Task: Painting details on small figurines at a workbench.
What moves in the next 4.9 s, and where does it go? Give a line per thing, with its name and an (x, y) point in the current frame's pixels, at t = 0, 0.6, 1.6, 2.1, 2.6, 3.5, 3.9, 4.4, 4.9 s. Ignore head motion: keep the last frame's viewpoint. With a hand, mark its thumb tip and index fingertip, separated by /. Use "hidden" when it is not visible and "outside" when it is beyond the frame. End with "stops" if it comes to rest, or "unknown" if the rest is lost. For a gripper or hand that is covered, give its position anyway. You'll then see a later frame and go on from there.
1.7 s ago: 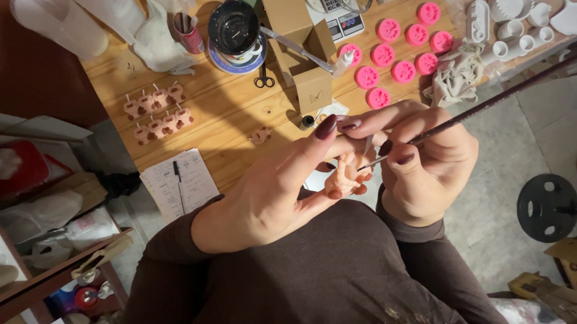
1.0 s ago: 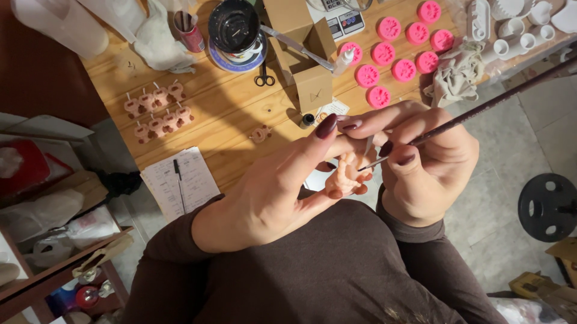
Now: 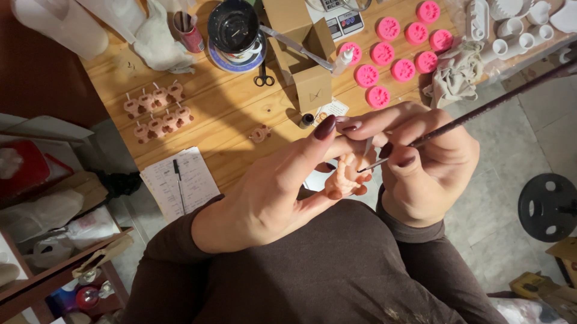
thin dark paintbrush: (469, 116) (487, 141) (485, 140) (487, 137) (477, 121) (477, 124) (479, 125) (477, 127) (473, 124)
small peach lion figurine: (348, 175) (355, 175) (358, 173) (358, 176) (357, 168) stops
left hand: (349, 186)/(329, 120) (352, 186)/(317, 127) (356, 189)/(345, 137) (337, 189)/(357, 160) (352, 188)/(313, 129) (352, 188)/(314, 134) (355, 189)/(316, 137) (354, 186)/(315, 139) (352, 187)/(312, 139)
right hand: (405, 155)/(396, 156) (442, 164)/(425, 156) (436, 169)/(421, 155) (459, 163)/(433, 156) (430, 157)/(415, 146) (426, 157)/(412, 154) (428, 155)/(414, 156) (429, 157)/(414, 154) (424, 154)/(411, 153)

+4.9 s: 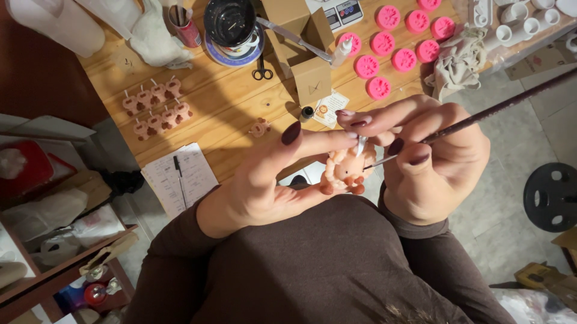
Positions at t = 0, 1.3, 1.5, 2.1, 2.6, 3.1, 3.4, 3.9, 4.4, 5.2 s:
thin dark paintbrush: (472, 119) (377, 104) (354, 103) (371, 119) (414, 120) (430, 126) (420, 122) (387, 97) (371, 100) (371, 103)
small peach lion figurine: (347, 168) (203, 164) (194, 149) (197, 128) (203, 127) stops
small peach lion figurine: (259, 128) (259, 128) (259, 128) (259, 128) (259, 128) (267, 128) (273, 125) (317, 165) (316, 167) (313, 168)
left hand: (348, 185)/(297, 140) (232, 173)/(195, 143) (215, 157)/(192, 140) (218, 143)/(200, 126) (282, 149)/(259, 128) (276, 138)/(251, 120) (281, 137)/(255, 118) (315, 182)/(308, 148) (317, 185)/(307, 139) (317, 185)/(297, 136)
right hand: (419, 152)/(408, 150) (380, 100)/(374, 93) (357, 105)/(353, 106) (380, 110)/(376, 115) (409, 124)/(406, 127) (418, 130)/(416, 137) (399, 129)/(399, 133) (350, 141)/(351, 142) (334, 136)/(336, 142) (332, 136)/(336, 139)

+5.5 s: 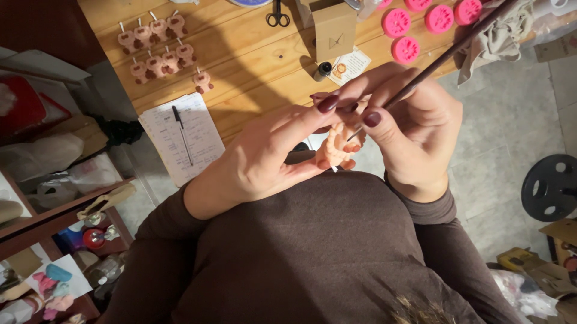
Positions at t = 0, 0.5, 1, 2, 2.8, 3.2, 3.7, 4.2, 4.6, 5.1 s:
thin dark paintbrush: (430, 69) (432, 69) (436, 69) (443, 72) (443, 75) (444, 74) (443, 75) (452, 73) (494, 149) (464, 251)
small peach lion figurine: (341, 147) (341, 146) (341, 146) (343, 147) (343, 147) (344, 147) (343, 147) (343, 146) (340, 153) (340, 164)
left hand: (334, 166)/(323, 104) (336, 161)/(325, 104) (334, 167)/(330, 105) (334, 165)/(335, 104) (336, 167)/(335, 106) (337, 165)/(334, 105) (332, 167)/(335, 106) (332, 165)/(333, 105) (327, 166)/(326, 133) (328, 183)/(338, 140)
right hand: (370, 109)/(371, 111) (370, 108)/(370, 108) (372, 108)/(372, 109) (373, 110)/(375, 110) (372, 112)/(376, 113) (370, 115)/(376, 114) (370, 115)/(377, 113) (375, 109)/(383, 107) (457, 165)/(462, 139) (399, 209)/(424, 214)

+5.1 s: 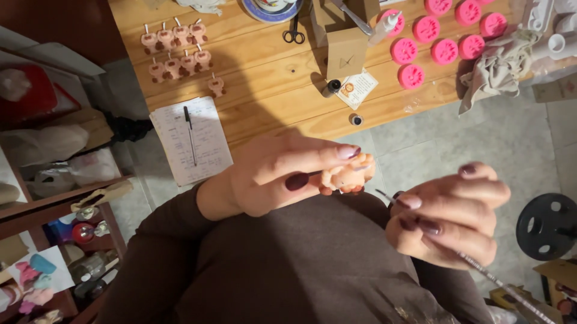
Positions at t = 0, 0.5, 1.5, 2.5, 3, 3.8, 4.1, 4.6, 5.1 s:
thin dark paintbrush: (469, 259) (441, 274) (481, 118) (479, 128) (478, 128) (479, 129) (477, 130) (476, 131) (478, 135)
small peach lion figurine: (348, 174) (345, 182) (357, 170) stops
left hand: (340, 188)/(359, 145) (308, 190)/(343, 158) (346, 189)/(329, 143) (349, 191)/(330, 139) (349, 190)/(330, 137) (347, 192)/(329, 141) stops
right hand: (408, 216)/(431, 223) (379, 217)/(394, 233) (421, 152)/(411, 145) (419, 157)/(408, 144) (417, 156)/(409, 143) (418, 157)/(409, 142) (419, 157)/(409, 143) (419, 158)/(410, 144) (423, 160)/(414, 148)

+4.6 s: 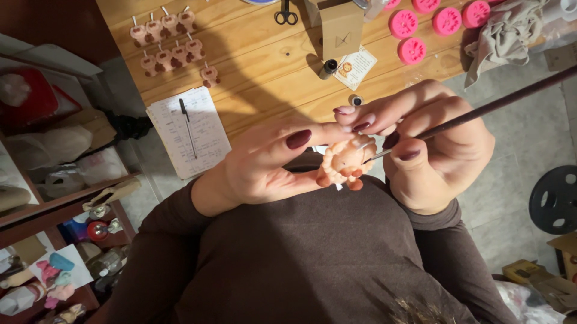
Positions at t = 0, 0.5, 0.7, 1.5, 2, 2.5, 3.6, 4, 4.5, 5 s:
thin dark paintbrush: (471, 115) (473, 120) (472, 120) (473, 123) (473, 122) (482, 119) (461, 117) stops
left hand: (338, 188)/(307, 140) (339, 188)/(308, 137) (341, 189)/(309, 138) (337, 191)/(308, 139) (341, 189)/(310, 140) (338, 188)/(313, 143) (338, 168)/(340, 126) (337, 173)/(347, 121) stops
right hand: (408, 148)/(401, 133) (412, 151)/(406, 137) (410, 151)/(404, 135) (415, 153)/(408, 136) (416, 152)/(407, 137) (429, 143)/(418, 134) (388, 138)/(391, 126) stops

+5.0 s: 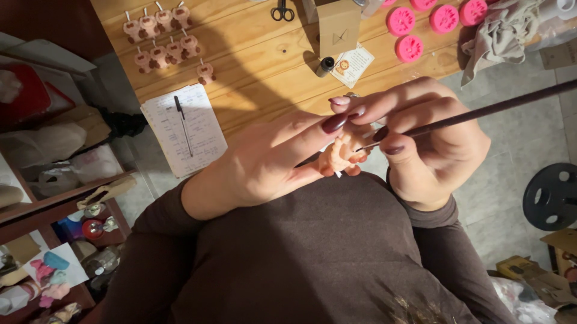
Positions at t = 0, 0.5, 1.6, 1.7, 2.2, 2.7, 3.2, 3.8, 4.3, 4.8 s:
thin dark paintbrush: (468, 115) (478, 130) (475, 134) (475, 134) (475, 134) (478, 136) stops
left hand: (342, 171)/(348, 120) (337, 172)/(317, 127) (338, 174)/(317, 125) (339, 175)/(316, 126) (338, 177)/(317, 126) (344, 173)/(315, 122) (344, 175)/(311, 127) (346, 177)/(314, 128) (346, 174)/(317, 126) (345, 172)/(319, 125)
right hand: (395, 137)/(394, 122) (416, 151)/(413, 133) (410, 156)/(411, 133) (409, 155)/(411, 132) (412, 155)/(413, 132) (419, 156)/(417, 133) (418, 161)/(412, 141) stops

